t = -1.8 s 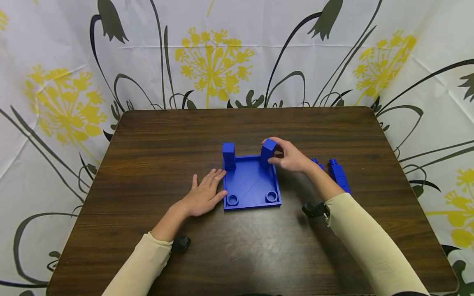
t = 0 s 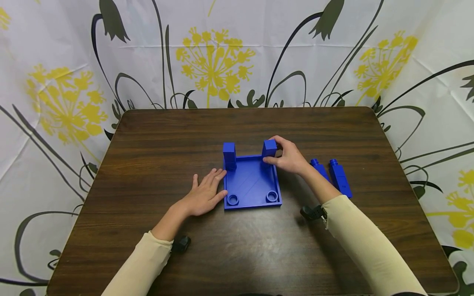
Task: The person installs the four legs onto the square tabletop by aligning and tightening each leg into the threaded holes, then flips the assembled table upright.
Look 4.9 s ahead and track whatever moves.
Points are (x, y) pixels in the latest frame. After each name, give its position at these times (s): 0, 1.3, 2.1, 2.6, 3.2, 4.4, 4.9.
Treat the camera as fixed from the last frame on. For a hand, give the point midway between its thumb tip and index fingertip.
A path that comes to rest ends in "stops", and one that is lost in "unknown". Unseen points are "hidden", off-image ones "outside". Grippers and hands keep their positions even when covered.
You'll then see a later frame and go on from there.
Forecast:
right hand: (256, 152) (256, 152) (257, 152) (257, 152) (286, 159) (311, 179) (312, 179)

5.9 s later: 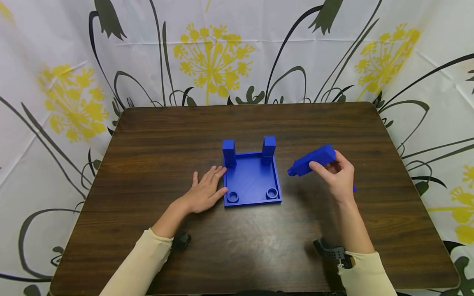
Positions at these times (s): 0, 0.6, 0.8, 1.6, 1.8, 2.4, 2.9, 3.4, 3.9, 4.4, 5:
blue square table leg: (313, 160) (269, 171) (250, 180) (230, 188) stops
right hand: (304, 160) (259, 169) (240, 177) (219, 186) stops

